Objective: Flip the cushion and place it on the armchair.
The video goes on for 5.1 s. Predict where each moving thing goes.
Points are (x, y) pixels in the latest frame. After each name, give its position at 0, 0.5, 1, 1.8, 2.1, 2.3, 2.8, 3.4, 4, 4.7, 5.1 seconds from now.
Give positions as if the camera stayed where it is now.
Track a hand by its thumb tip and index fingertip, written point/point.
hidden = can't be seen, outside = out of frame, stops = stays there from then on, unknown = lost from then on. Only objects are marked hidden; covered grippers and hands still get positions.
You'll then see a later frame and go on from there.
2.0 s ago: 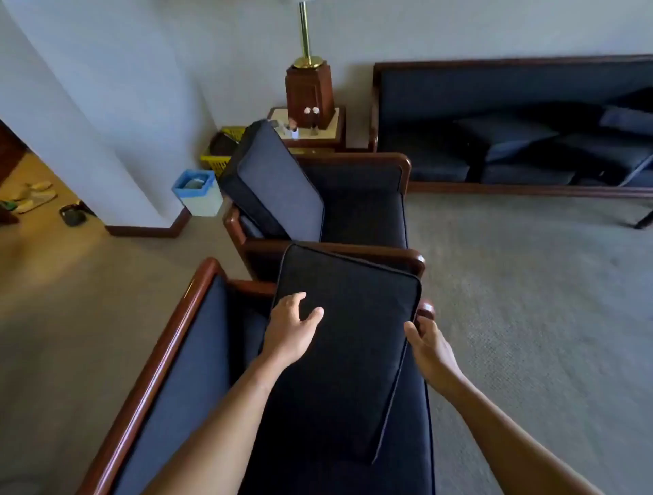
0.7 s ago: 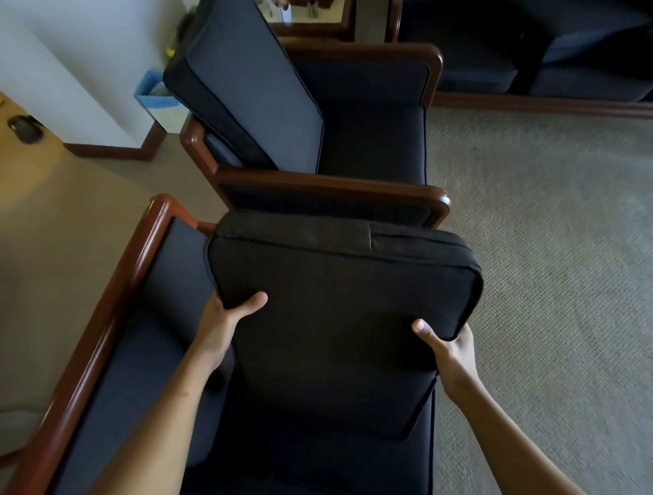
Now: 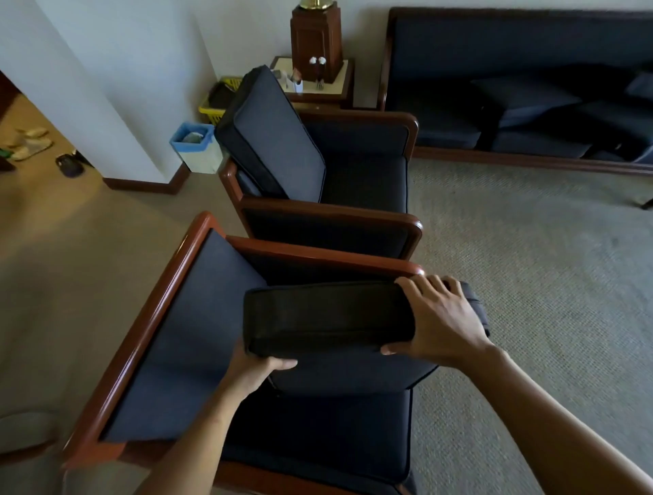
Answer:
dark cushion: (352, 337) (320, 343) (338, 362) (354, 361) (373, 366) (384, 367) (331, 345) (242, 329) (203, 320) (217, 333) (217, 333)
left hand: (295, 370)/(285, 339) (383, 360)/(378, 306) (361, 362)/(357, 333) (247, 347)/(247, 332) (267, 385)/(263, 368) (274, 412)/(266, 392) (236, 459)/(227, 448) (151, 450)/(146, 448) (106, 406)/(98, 423) (180, 347)/(154, 357) (287, 242)/(262, 243)
right hand: (381, 351)/(395, 281) (420, 372)/(437, 307) (439, 356)/(468, 342) (463, 338)/(469, 333) (480, 319)/(475, 314) (488, 303)/(476, 299) (392, 235)/(383, 232) (240, 215)/(240, 208) (198, 226)/(200, 217) (241, 241)/(236, 222) (324, 200)/(316, 186)

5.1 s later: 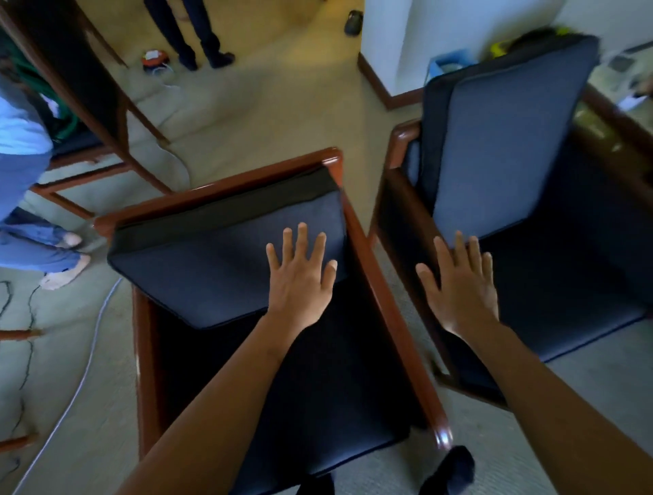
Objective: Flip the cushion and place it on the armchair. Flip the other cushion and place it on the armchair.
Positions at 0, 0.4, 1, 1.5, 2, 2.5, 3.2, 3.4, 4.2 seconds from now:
dark cushion: (500, 138) (500, 138) (500, 138) (496, 136) (512, 142) (599, 131) (612, 131) (621, 128) (556, 189)
left hand: (332, 262)/(320, 235) (493, 269)/(466, 239) (515, 169)/(479, 149) (482, 103)/(425, 100) (501, 147)/(451, 124) (637, 107)/(587, 66) (599, 179)/(546, 151) (608, 172)/(555, 154) (583, 191)/(563, 161)
right hand: (424, 265)/(443, 239) (588, 278)/(594, 245) (593, 158)/(593, 132) (571, 58)/(598, 45) (605, 67)/(602, 84) outside outside outside outside

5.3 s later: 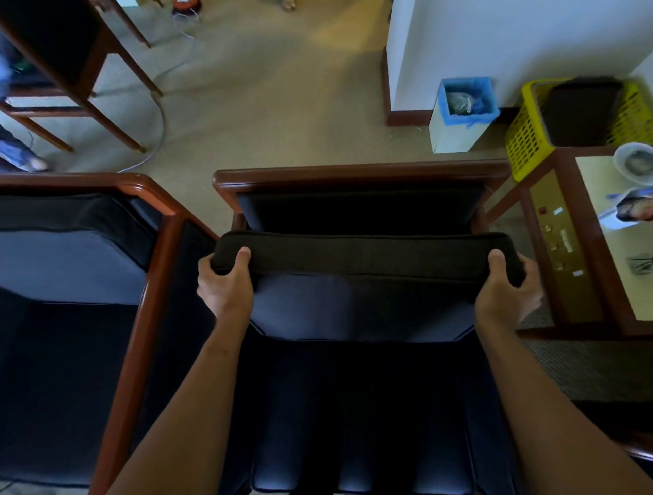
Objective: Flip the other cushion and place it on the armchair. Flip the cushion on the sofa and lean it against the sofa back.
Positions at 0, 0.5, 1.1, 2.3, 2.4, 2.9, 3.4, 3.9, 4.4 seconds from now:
dark cushion: (365, 286) (358, 243) (361, 248) hidden hidden hidden hidden hidden hidden
left hand: (243, 248)/(220, 254) (253, 205)/(236, 207) (303, 222)/(293, 200) unknown
right hand: (502, 250)/(507, 252) (471, 195)/(485, 201) (459, 240)/(493, 219) unknown

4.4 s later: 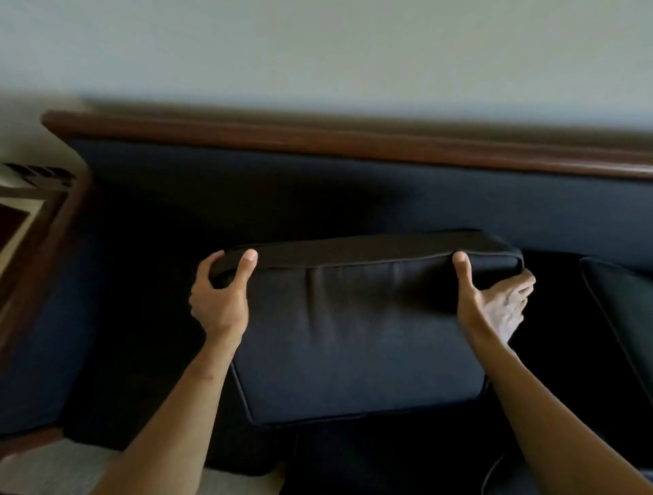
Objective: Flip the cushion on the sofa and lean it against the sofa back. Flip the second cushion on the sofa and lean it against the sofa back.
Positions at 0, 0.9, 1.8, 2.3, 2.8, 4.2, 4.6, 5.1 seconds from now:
dark cushion: (362, 327) (303, 330) (60, 158) (123, 168) hidden hidden hidden hidden
dark cushion: (624, 316) (624, 316) (624, 316) (624, 316) (624, 316) (624, 316) (624, 316) outside
left hand: (248, 254)/(225, 252) (176, 294)/(164, 283) (15, 125)/(21, 131) (76, 143)/(68, 136) (157, 168)/(165, 149) outside outside/(599, 302) (639, 319)/(565, 305)
right hand: (460, 254)/(514, 274) (449, 287)/(481, 297) (224, 155)/(274, 177) (241, 156)/(285, 167) (261, 191)/(306, 174) outside outside outside

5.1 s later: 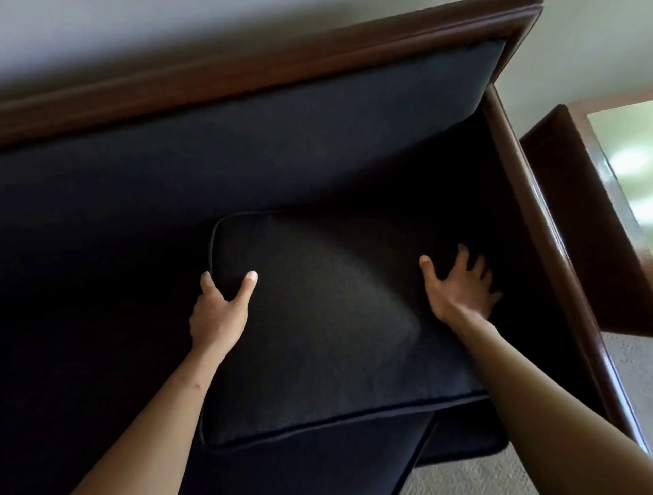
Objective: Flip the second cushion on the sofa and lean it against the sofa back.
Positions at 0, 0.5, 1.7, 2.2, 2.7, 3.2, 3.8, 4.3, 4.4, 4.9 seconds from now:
dark cushion: (342, 322) (347, 315) outside hidden outside outside outside outside outside (208, 459)
left hand: (252, 270)/(204, 273) (233, 283)/(204, 279) outside unknown
right hand: (425, 258)/(464, 248) (439, 249)/(500, 250) outside unknown

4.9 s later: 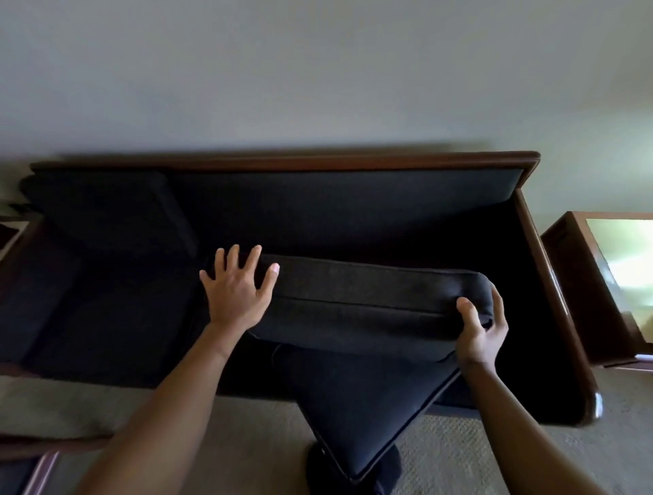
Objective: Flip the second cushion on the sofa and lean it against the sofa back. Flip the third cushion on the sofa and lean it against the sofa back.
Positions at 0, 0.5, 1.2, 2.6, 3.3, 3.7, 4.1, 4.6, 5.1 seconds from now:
dark cushion: (357, 306) (348, 297) (277, 244) (267, 225) (252, 213) stops
dark cushion: (362, 403) (362, 403) (362, 403) (362, 403) (362, 403) (370, 352) (358, 346) (332, 306) (287, 246)
left hand: (274, 267)/(256, 252) (224, 254)/(216, 259) (134, 187)/(135, 190) (180, 183)/(173, 179) (324, 321)/(319, 310) (328, 325)/(317, 316) (324, 323)/(316, 311) (317, 323)/(317, 310) (268, 320)/(259, 267)
right hand: (462, 300)/(477, 284) (447, 268)/(464, 258) (310, 182)/(323, 178) (296, 173)/(322, 173) (404, 356)/(427, 358) (414, 377)/(435, 404) (424, 378)/(426, 394) (371, 348)/(387, 319) (292, 301)/(282, 249)

